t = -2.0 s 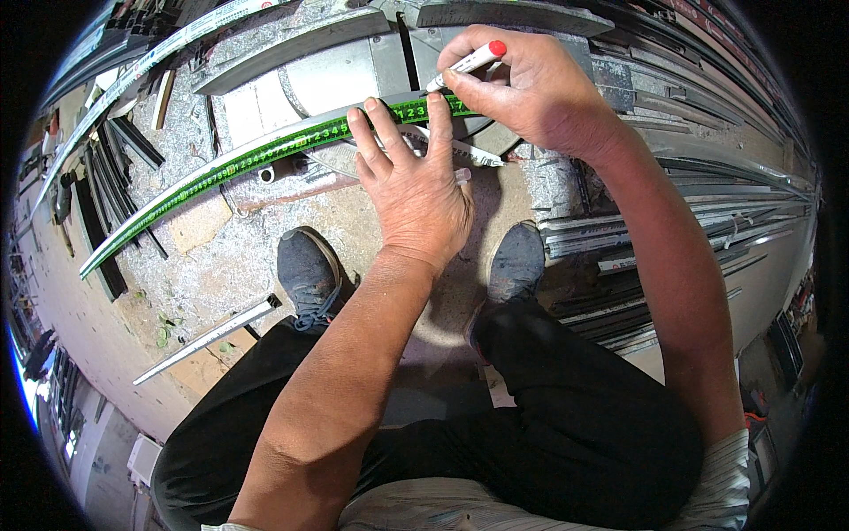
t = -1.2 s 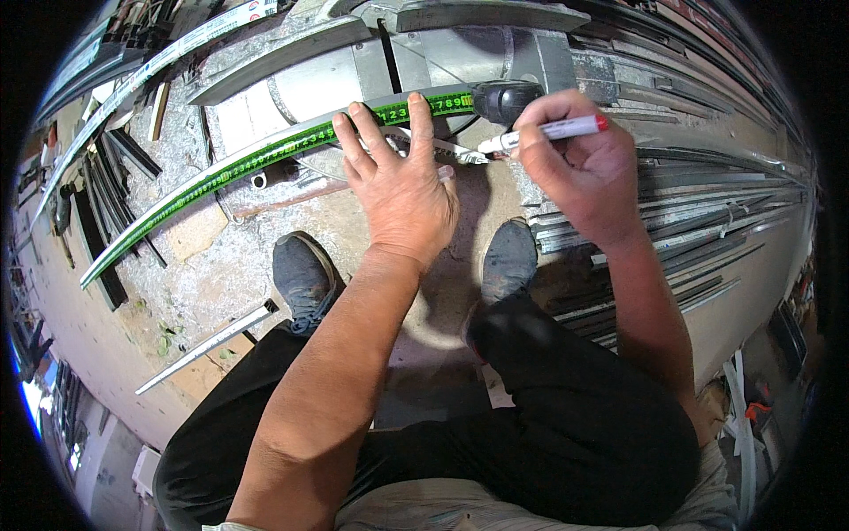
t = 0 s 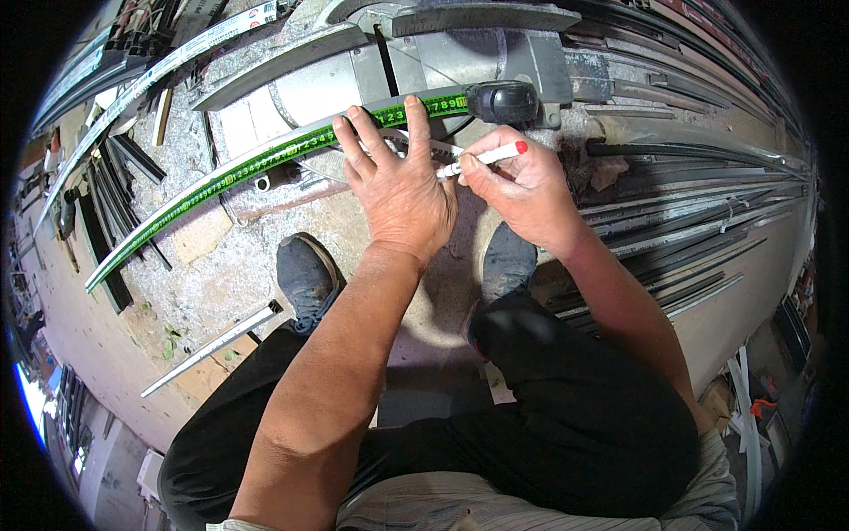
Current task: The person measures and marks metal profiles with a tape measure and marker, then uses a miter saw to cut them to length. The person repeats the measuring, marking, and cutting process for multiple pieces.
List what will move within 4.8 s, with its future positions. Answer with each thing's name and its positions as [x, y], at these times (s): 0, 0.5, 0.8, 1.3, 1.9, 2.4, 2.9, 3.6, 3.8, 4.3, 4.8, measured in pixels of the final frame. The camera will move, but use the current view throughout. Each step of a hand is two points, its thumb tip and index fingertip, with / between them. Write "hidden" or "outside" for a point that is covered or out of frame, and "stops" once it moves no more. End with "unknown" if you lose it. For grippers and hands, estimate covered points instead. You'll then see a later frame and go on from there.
white marker with red end: [488, 157] [501, 156] [512, 192] [485, 189] stops
black tape measure with green blade: [501, 101] [502, 102] [504, 103] [503, 104] [493, 112] [471, 215] [452, 236] [452, 254] stops
grey metal profile with peeling white film: [272, 141] [276, 140] [274, 139] [268, 144] [264, 146] [266, 150] [263, 157] [265, 140] [260, 129] [257, 108] [256, 99]
left hand: [447, 171]/[415, 101] [444, 175]/[415, 98] [438, 176]/[414, 98] [441, 174]/[416, 99] [441, 182]/[409, 101] [256, 138]/[224, 128] [243, 166]/[229, 173] [237, 151]/[220, 176] [236, 140]/[219, 162] [232, 118]/[218, 145] [230, 110]/[211, 139]
right hand: [463, 167]/[465, 163] [507, 147]/[503, 164] [512, 180]/[507, 195] [498, 117]/[530, 60] [478, 128]/[496, 93] [456, 234]/[473, 203] [444, 255]/[455, 226] [495, 105]/[505, 114] [492, 68]/[501, 89] [481, 47]/[497, 62] [480, 39]/[497, 52]

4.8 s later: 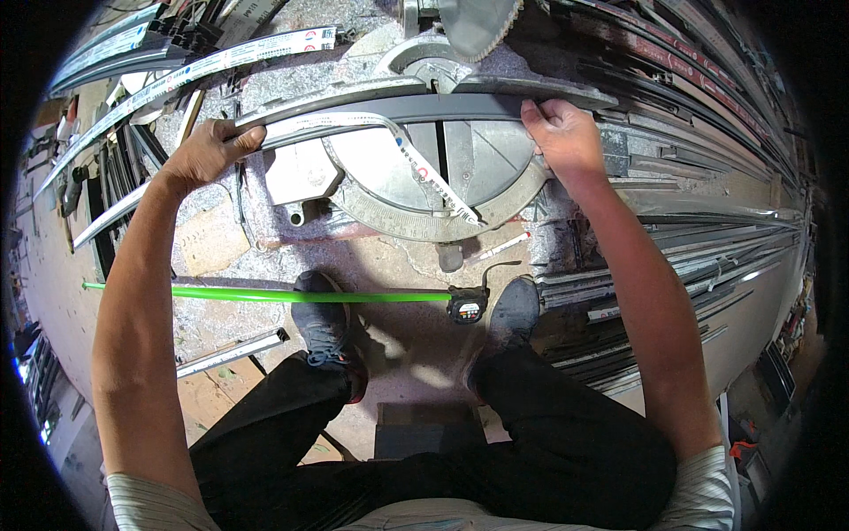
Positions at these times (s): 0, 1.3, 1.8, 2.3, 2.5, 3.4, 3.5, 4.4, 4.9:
miter saw with teal handle: [478, 25] [478, 25] [499, 9] outside [201, 82] [85, 230] [74, 242] [120, 219] [85, 94]
left hand: [270, 132]/[239, 155] [275, 145]/[244, 161] [284, 140]/[255, 153] [291, 137]/[260, 148] [286, 139]/[257, 151] [286, 140]/[253, 155] [289, 140]/[251, 157] [288, 142]/[255, 151] [307, 134]/[277, 148]
right hand: [520, 106]/[531, 118] [623, 38]/[618, 62] unknown

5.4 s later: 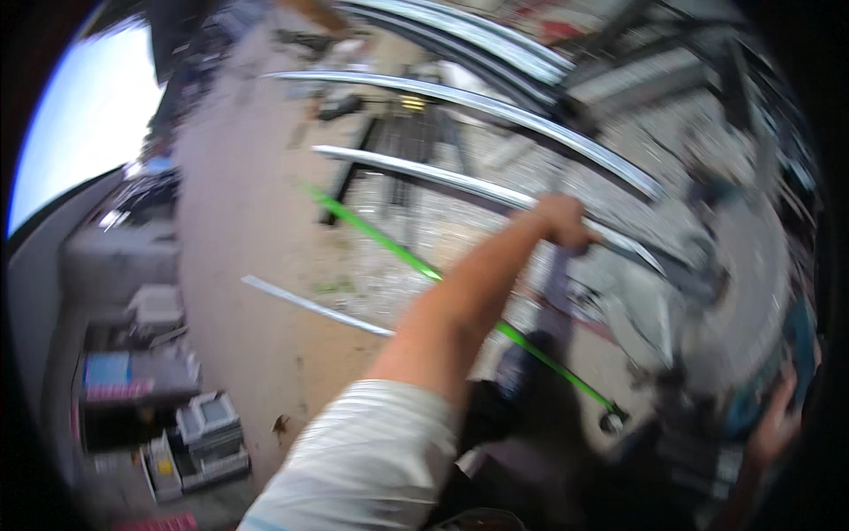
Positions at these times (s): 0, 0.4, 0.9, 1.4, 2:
miter saw with teal handle: [743, 292] [732, 306] [723, 305] [722, 311] [716, 323]
left hand: [591, 248]/[564, 235] [582, 240]/[548, 226] [572, 235]/[543, 227] stops

